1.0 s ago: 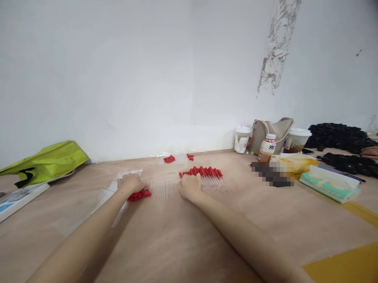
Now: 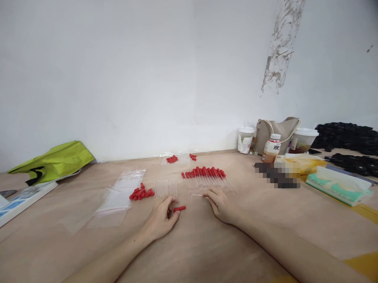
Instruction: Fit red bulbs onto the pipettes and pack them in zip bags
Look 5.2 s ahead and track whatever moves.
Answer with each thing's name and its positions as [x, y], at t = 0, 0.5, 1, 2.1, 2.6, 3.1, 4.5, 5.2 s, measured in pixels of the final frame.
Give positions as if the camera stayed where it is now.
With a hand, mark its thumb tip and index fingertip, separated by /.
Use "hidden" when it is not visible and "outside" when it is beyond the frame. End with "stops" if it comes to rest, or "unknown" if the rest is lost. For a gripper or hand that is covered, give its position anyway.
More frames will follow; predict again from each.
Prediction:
red rubber bulb: [180, 208] [181, 204] [183, 207] [185, 215] hidden hidden hidden hidden
clear glass pipette: [199, 195] [196, 201] [195, 204] [195, 213] hidden hidden hidden hidden
left hand: [179, 210]/[180, 206] [181, 205]/[184, 206] [185, 208]/[188, 212] [187, 217]/[189, 217] [182, 212]/[183, 211] [182, 212]/[184, 212] [149, 177]/[145, 178] [179, 208]/[181, 209]
right hand: [209, 197]/[202, 197] [203, 201]/[202, 204] [201, 204]/[197, 206] [198, 214]/[203, 220] [205, 185]/[210, 192] [191, 180]/[195, 185] [177, 184]/[180, 184] [201, 200]/[197, 201]

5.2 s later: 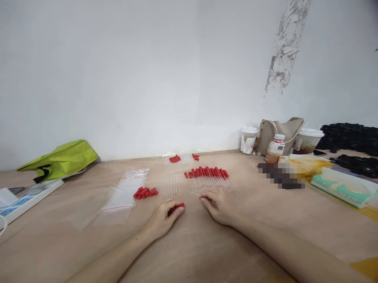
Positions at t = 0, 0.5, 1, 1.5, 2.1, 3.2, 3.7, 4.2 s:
red rubber bulb: [179, 206] [183, 206] [185, 215] [184, 217] hidden hidden hidden hidden
clear glass pipette: [200, 197] [194, 206] [195, 213] [194, 214] hidden hidden hidden hidden
left hand: [183, 207]/[184, 209] [186, 208]/[189, 211] [189, 217]/[190, 220] [189, 219]/[190, 220] [187, 218]/[188, 215] [186, 216]/[187, 215] [156, 193]/[153, 190] unknown
right hand: [204, 199]/[200, 201] [201, 207]/[196, 209] [202, 213]/[203, 216] [197, 214]/[202, 221] [206, 182]/[207, 189] [185, 181]/[188, 184] [179, 185]/[181, 186] [202, 191]/[198, 191]

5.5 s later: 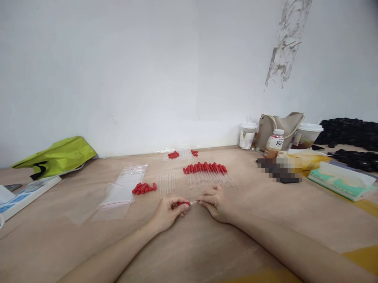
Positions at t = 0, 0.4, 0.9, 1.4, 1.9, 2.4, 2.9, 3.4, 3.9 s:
pile of red rubber bulbs: [144, 189] [144, 189] [144, 189] [144, 189] [144, 189] [144, 189] [152, 186] [166, 183] [164, 184]
left hand: [189, 205]/[190, 206] [188, 207]/[189, 208] [190, 210]/[191, 211] [182, 202]/[183, 190] [183, 207]/[184, 208] [176, 198]/[177, 197] [160, 186]/[158, 181] [173, 184]/[173, 181] [170, 180]/[168, 179]
right hand: [202, 201]/[195, 202] [201, 203]/[198, 206] [198, 207]/[199, 212] [202, 199]/[203, 202] [196, 171]/[197, 176] [185, 179]/[188, 182] [177, 182]/[180, 184] [185, 184]/[187, 184] [200, 195]/[202, 197]

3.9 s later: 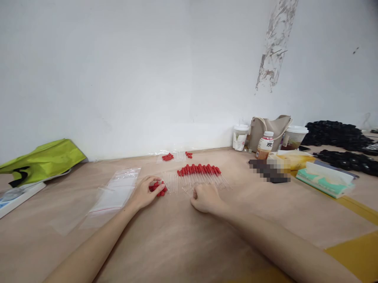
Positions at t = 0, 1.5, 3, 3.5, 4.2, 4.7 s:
red rubber bulb: hidden [175, 204] [179, 214] [174, 217] [174, 215] hidden
clear glass pipette: [188, 189] [189, 203] [187, 210] [187, 214] [185, 213] hidden
left hand: [163, 184]/[162, 182] [177, 206]/[174, 203] [181, 212]/[183, 219] [182, 217]/[182, 221] [181, 215]/[183, 217] [172, 209]/[173, 209]
right hand: [194, 198]/[195, 199] [196, 204]/[194, 206] [196, 206]/[190, 209] [194, 212]/[192, 216] [189, 212]/[193, 219] [209, 177]/[212, 184]

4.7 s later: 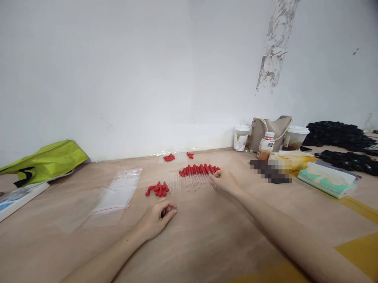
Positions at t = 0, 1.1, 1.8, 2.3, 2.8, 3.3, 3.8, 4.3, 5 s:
clear glass pipette: hidden hidden [193, 198] [194, 201] [195, 201] [203, 192] [196, 201] [192, 207] [191, 212]
left hand: [174, 209]/[175, 208] [176, 210]/[177, 211] [176, 210]/[177, 211] [165, 188]/[162, 186] [166, 182]/[163, 185] [179, 210]/[182, 201] [182, 205]/[182, 207] [184, 208]/[187, 212] [187, 215]/[186, 217]
right hand: [211, 177]/[213, 184] [183, 184]/[185, 187] [198, 202]/[202, 205] [199, 204]/[203, 205] [200, 202]/[204, 205] [210, 193]/[209, 194] [202, 202]/[199, 204] [200, 208]/[196, 210] [197, 211]/[196, 217]

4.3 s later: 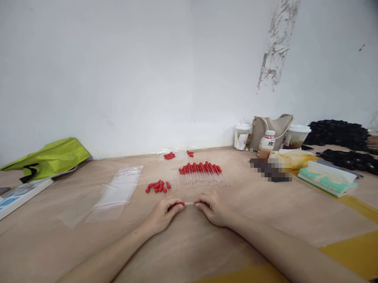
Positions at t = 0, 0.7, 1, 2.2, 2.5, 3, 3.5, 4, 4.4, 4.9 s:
red rubber bulb: [181, 204] [178, 210] [179, 212] hidden hidden hidden hidden hidden hidden hidden
red rubber bulb: hidden hidden hidden hidden hidden hidden hidden [175, 192] [182, 203] [182, 202]
left hand: [183, 204]/[185, 208] [185, 211]/[184, 214] [187, 213]/[186, 214] [176, 206]/[179, 205] [175, 203]/[177, 203] [169, 189]/[170, 186] [170, 189]/[172, 189] [174, 191]/[177, 192] [181, 204]/[184, 203] [184, 205]/[188, 202]
right hand: [198, 204]/[194, 207] [195, 207]/[195, 213] [193, 209]/[195, 215] [207, 171]/[211, 174] [191, 180]/[193, 183] [181, 180]/[182, 182] [190, 195]/[191, 198] [199, 206]/[202, 202] [200, 198]/[201, 200] [197, 202]/[198, 205]

